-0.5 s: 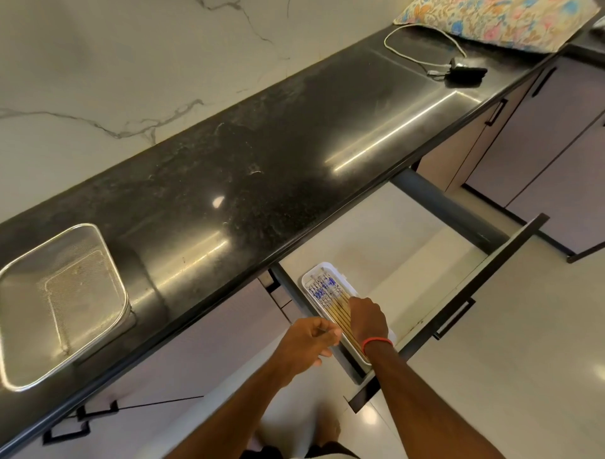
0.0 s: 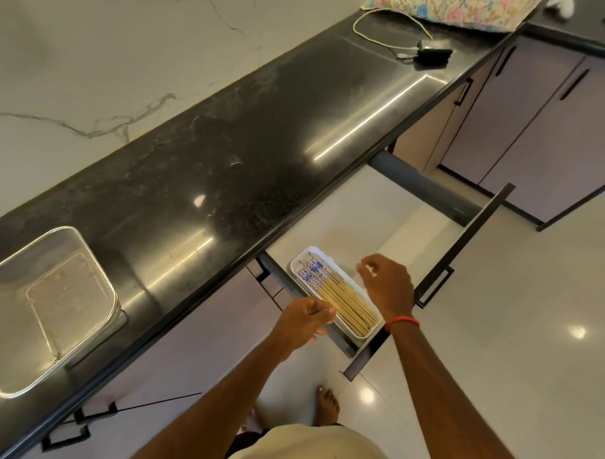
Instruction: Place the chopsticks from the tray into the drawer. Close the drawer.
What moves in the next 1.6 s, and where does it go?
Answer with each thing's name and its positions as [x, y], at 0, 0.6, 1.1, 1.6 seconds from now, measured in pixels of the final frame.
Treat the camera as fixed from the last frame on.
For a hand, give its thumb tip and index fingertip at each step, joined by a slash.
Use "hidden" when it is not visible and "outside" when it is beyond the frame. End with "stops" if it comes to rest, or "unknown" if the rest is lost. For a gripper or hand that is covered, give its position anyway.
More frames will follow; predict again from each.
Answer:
kitchen drawer with black handle: [378, 246] [372, 247] [358, 233] [323, 215]
left hand: [335, 308]/[335, 315] [359, 362]/[351, 345] [325, 324]/[325, 316] [282, 297]/[270, 275]
right hand: [364, 263]/[366, 263] [408, 305]/[419, 284] [369, 267]/[372, 272] [302, 229]/[313, 226]

